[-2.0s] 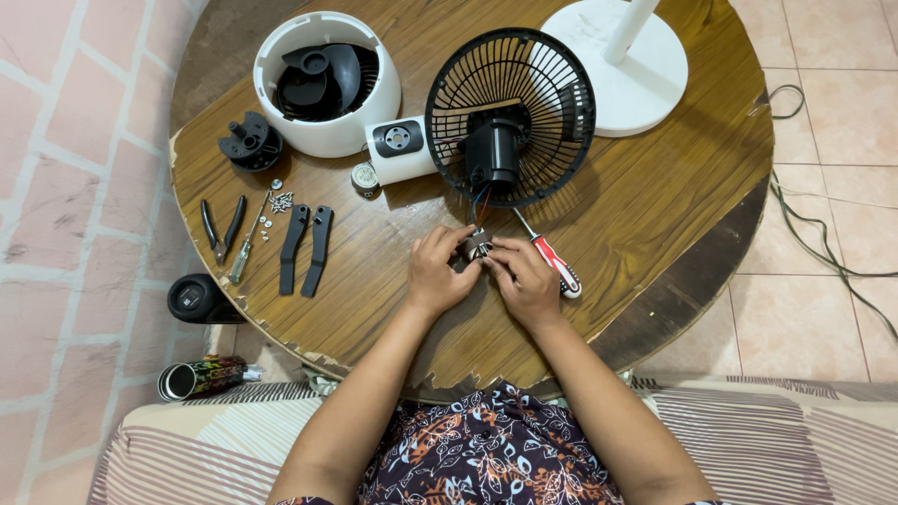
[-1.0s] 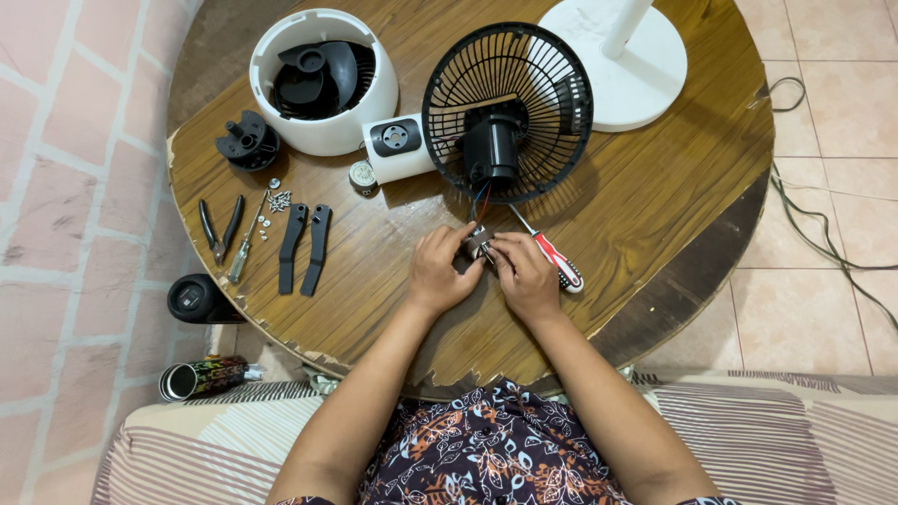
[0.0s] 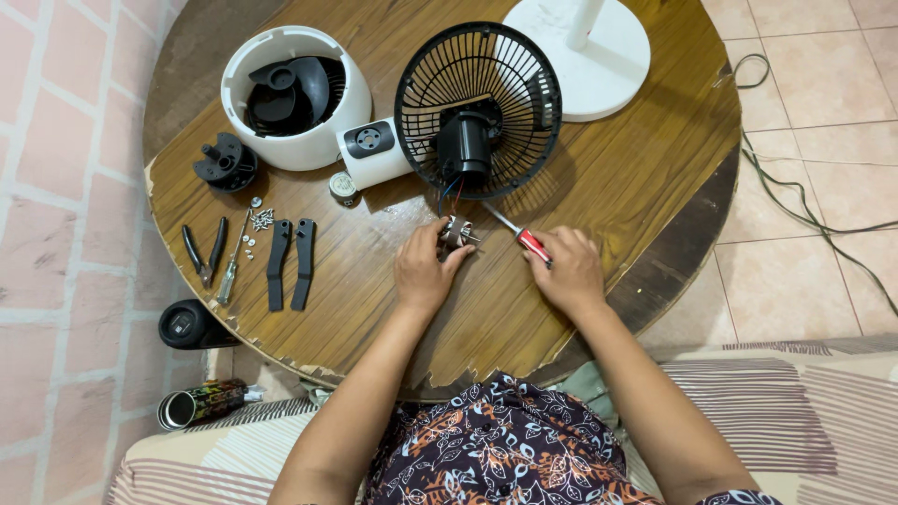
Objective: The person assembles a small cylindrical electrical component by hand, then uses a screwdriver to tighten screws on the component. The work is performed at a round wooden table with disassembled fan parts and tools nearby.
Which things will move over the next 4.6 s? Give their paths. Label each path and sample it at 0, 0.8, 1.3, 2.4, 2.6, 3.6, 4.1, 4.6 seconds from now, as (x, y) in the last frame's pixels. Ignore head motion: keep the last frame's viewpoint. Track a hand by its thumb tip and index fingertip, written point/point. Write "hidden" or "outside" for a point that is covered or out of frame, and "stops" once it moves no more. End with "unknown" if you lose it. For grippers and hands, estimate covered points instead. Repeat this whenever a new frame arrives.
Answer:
screwdriver with red and white handle: (528, 240) (522, 256) (521, 255) (520, 253) (520, 253) (514, 260) (513, 258) (509, 265)
left hand: (472, 249)/(444, 222) (463, 243)/(442, 224) (464, 243)/(442, 223) (464, 242)/(442, 224) stops
right hand: (527, 255)/(534, 235) (533, 267)/(533, 252) (531, 266)/(530, 250) (529, 264)/(528, 250) (526, 263)/(525, 251) (528, 259)/(513, 252) (521, 277)/(533, 259) (520, 262)/(507, 254)

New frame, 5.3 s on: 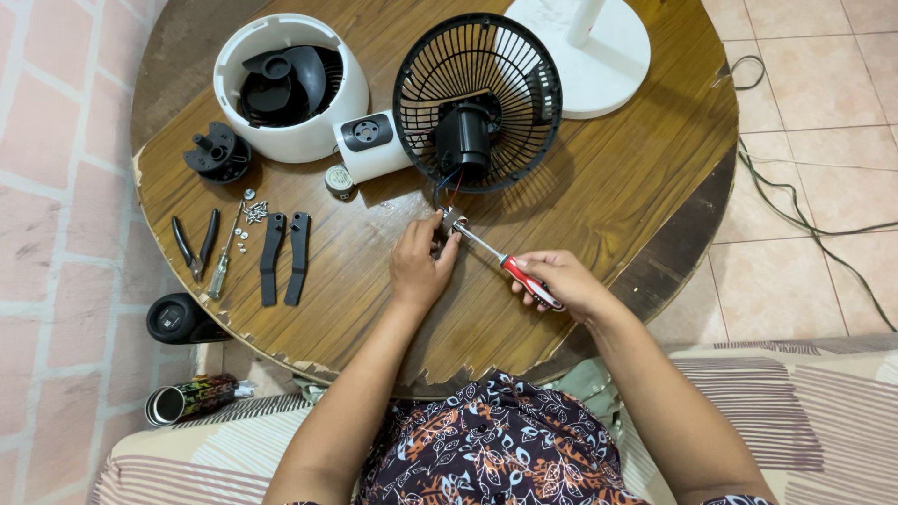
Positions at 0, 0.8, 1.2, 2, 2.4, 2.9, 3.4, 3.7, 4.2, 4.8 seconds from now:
right hand: (519, 261)/(508, 264) (511, 274)/(512, 269) (504, 267)/(500, 255) (514, 261)/(504, 268) (507, 280)/(520, 268) (499, 286)/(517, 255) (516, 264)/(508, 274) (503, 286)/(516, 259) (509, 273)/(504, 268) (510, 281)/(523, 262)

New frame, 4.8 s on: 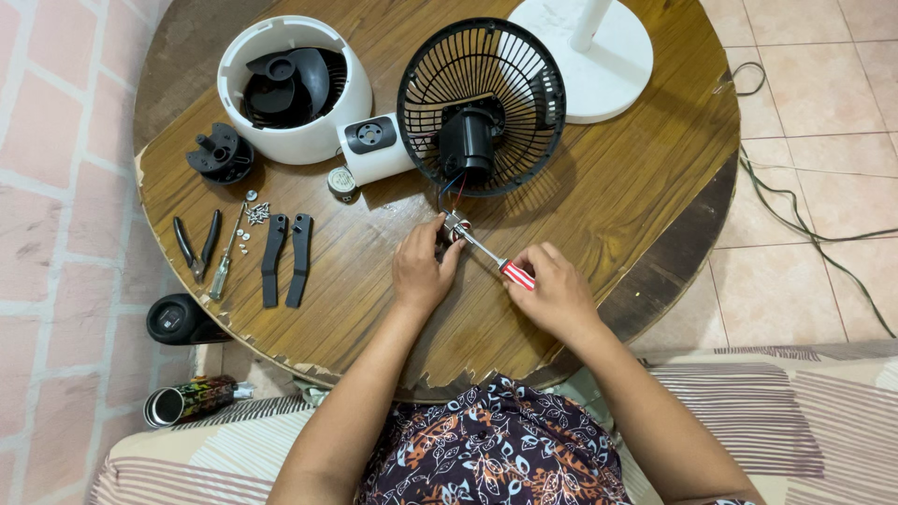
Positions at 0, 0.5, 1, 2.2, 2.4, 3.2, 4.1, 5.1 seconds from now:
right hand: (511, 285)/(525, 266) (506, 280)/(506, 266) (511, 268)/(508, 272) (500, 288)/(516, 252) (512, 280)/(522, 262) (513, 280)/(522, 264) (517, 274)/(525, 263) (507, 284)/(508, 277)

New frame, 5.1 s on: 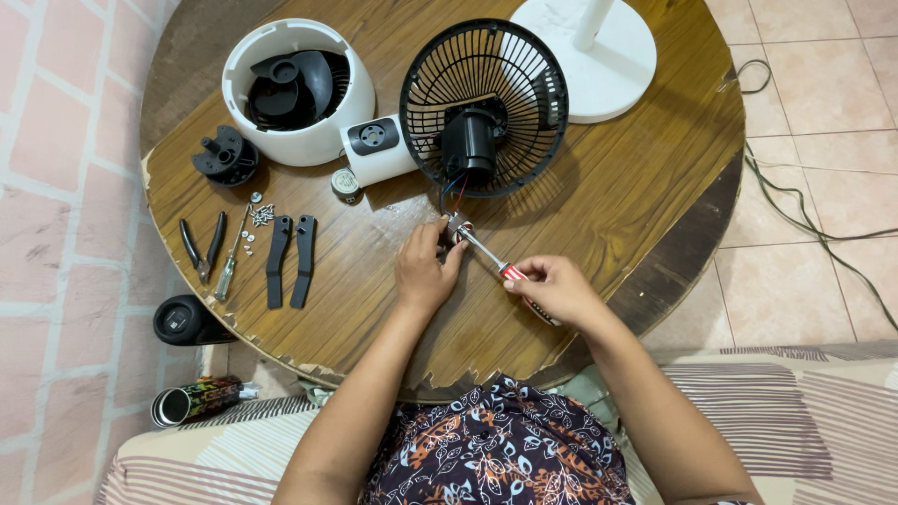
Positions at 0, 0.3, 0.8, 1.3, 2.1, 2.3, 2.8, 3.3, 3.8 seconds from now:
right hand: (508, 284)/(510, 277) (513, 272)/(504, 277) (515, 280)/(517, 257) (513, 275)/(503, 273) (520, 265)/(506, 271) (506, 289)/(519, 256) (522, 271)/(515, 278) (520, 279)/(526, 259) (517, 268)/(504, 274)

